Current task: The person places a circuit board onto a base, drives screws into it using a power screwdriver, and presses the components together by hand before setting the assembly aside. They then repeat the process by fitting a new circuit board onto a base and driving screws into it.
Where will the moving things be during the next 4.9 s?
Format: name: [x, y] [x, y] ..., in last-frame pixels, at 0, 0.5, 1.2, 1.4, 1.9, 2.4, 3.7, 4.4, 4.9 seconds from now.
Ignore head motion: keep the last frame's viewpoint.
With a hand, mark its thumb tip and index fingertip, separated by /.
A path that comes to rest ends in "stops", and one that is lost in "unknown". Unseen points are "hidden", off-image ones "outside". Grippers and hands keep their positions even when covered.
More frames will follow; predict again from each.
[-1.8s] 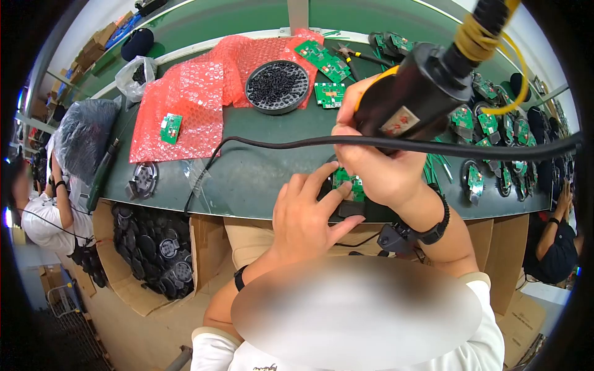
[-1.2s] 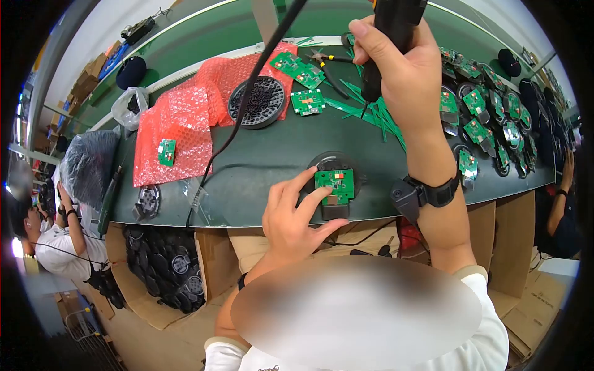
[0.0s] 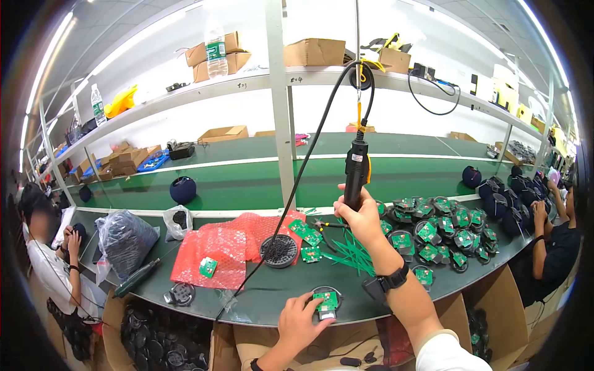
black and orange power screwdriver: [355, 174] [352, 180] [362, 188] [364, 188] [359, 183] [359, 185] [344, 170] stops
right hand: [336, 204]/[340, 187] [345, 198]/[343, 181] [352, 203]/[342, 194] [359, 201]/[344, 197] [347, 196]/[341, 193] [338, 199]/[342, 197] [333, 283]/[333, 264] [338, 299]/[337, 284] [341, 304]/[340, 292]

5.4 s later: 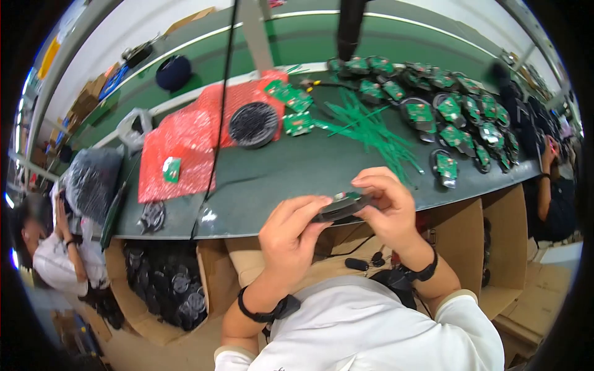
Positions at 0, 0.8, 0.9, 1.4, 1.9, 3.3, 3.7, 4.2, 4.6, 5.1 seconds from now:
assembled circuit board and black base: [343, 205] [527, 158] [523, 163] hidden hidden hidden hidden hidden hidden hidden
round black plastic base: [152, 216] [152, 216] [152, 216] [152, 216] [152, 216] [152, 216] [152, 216] [148, 231] [286, 192] [279, 202]
left hand: [324, 216]/[325, 200] [286, 195]/[287, 183] [286, 194]/[287, 184] [288, 196]/[288, 187] [282, 231]/[279, 220] [312, 218]/[313, 211] [234, 263]/[235, 254] [148, 237]/[143, 229] [278, 196]/[268, 185] [178, 179]/[160, 178]
right hand: [351, 208]/[354, 190] [527, 166]/[529, 169] [525, 168]/[526, 169] [521, 161]/[522, 156] [335, 271]/[326, 261] [373, 188]/[374, 191] [372, 190]/[372, 194] stops

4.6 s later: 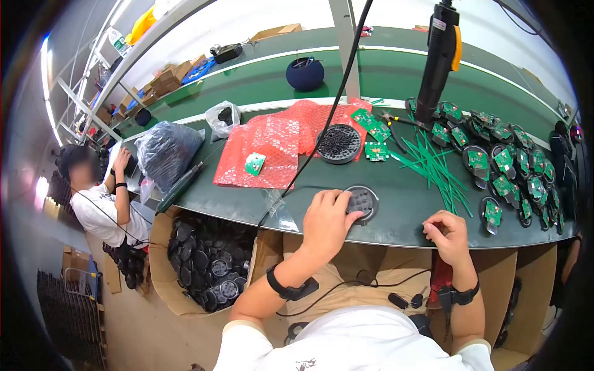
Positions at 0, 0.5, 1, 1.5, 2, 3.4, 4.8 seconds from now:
round black plastic base: [360, 203] [356, 208] [356, 208] [356, 208] [360, 215] [370, 223] [380, 230]
green circuit board: [254, 164] [254, 164] [358, 214] [365, 204] [382, 207] [376, 220] [381, 224]
left hand: [350, 207]/[344, 196] [258, 173]/[241, 167] [357, 232]/[344, 205] [356, 214]/[353, 192] [357, 236]/[351, 213] [362, 242]/[366, 223] [377, 236]/[376, 218]
right hand: [427, 226]/[426, 226] [425, 224]/[424, 225] [386, 224]/[386, 213] [372, 217]/[370, 195] [390, 223]/[387, 204] [386, 225]/[381, 214] [391, 233]/[381, 218]

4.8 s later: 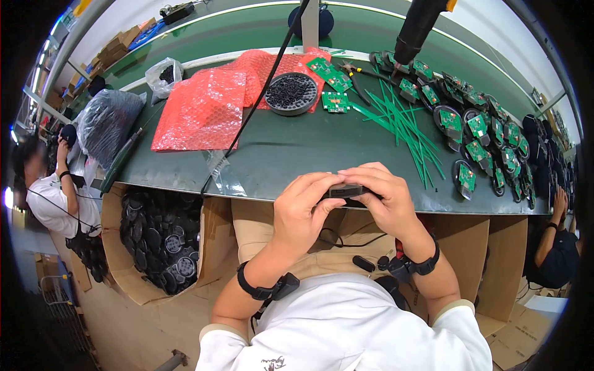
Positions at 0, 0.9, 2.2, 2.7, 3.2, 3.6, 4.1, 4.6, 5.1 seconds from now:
black and orange power screwdriver: [420, 19] [420, 19] [420, 19] [420, 19] [433, 11] [435, 22] [436, 17] [420, 42] [381, 71]
round black plastic base: [345, 192] [349, 193] [342, 180] stops
left hand: [341, 198]/[339, 177] [338, 198]/[341, 178] [295, 115]/[294, 107] [291, 95]/[282, 93] [315, 119]/[315, 115] [322, 156]/[321, 150] [322, 158]/[321, 153] [325, 161]/[324, 155] [329, 167]/[331, 157]
right hand: [358, 195]/[346, 177] [363, 192]/[346, 177] [373, 192]/[352, 179] [397, 137]/[391, 113] [411, 29]/[406, 10] [420, 37]/[380, 10] [434, 16]/outside [416, 35]/[394, 43] [335, 94]/[352, 83]

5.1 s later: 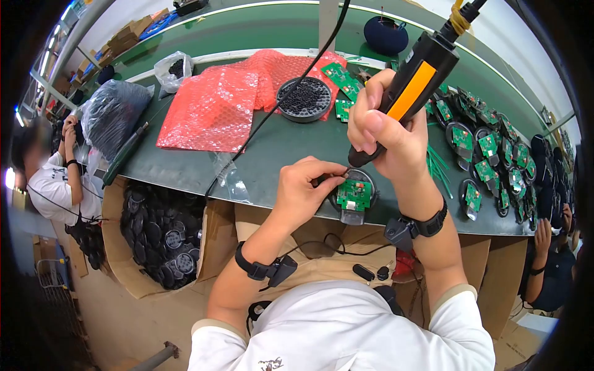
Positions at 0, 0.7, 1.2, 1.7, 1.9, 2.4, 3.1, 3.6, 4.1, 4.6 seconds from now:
black and orange power screwdriver: [407, 95] [419, 104] [414, 110] [412, 112] [410, 111] [391, 111] [388, 102] [457, 68] [465, 52] [439, 23]
left hand: [339, 180]/[341, 170] [348, 211]/[344, 181] [353, 226]/[347, 190] [352, 226]/[347, 190] [351, 226]/[347, 189] [351, 225]/[347, 190] [352, 227]/[348, 190] [354, 227]/[347, 182] [347, 225]/[341, 187] [346, 210]/[342, 179]
right hand: [357, 116]/[374, 102] [361, 123]/[379, 126] [352, 135]/[371, 118] [349, 140]/[368, 121] [344, 141]/[364, 121] [333, 145]/[353, 120] [354, 132]/[345, 108] [480, 64]/[432, 50] [469, 61]/[434, 48] [375, 203]/[373, 180]

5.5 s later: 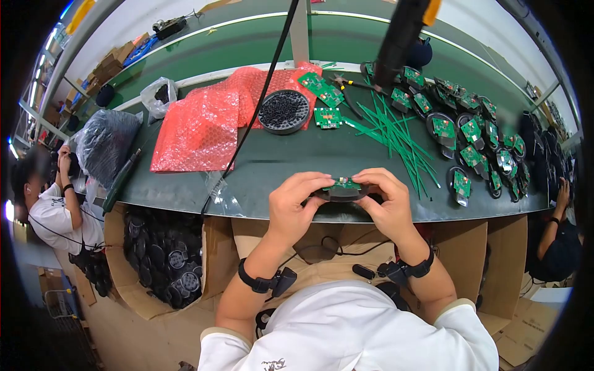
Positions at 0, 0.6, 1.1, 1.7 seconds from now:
round black plastic base: [343, 193] [365, 189] [527, 179] [530, 166]
green circuit board: [343, 185] [367, 183] [478, 171] [531, 165]
right hand: [354, 197]/[355, 180] [386, 197]/[395, 191] [531, 183]/[533, 187] [531, 170]/[534, 165]

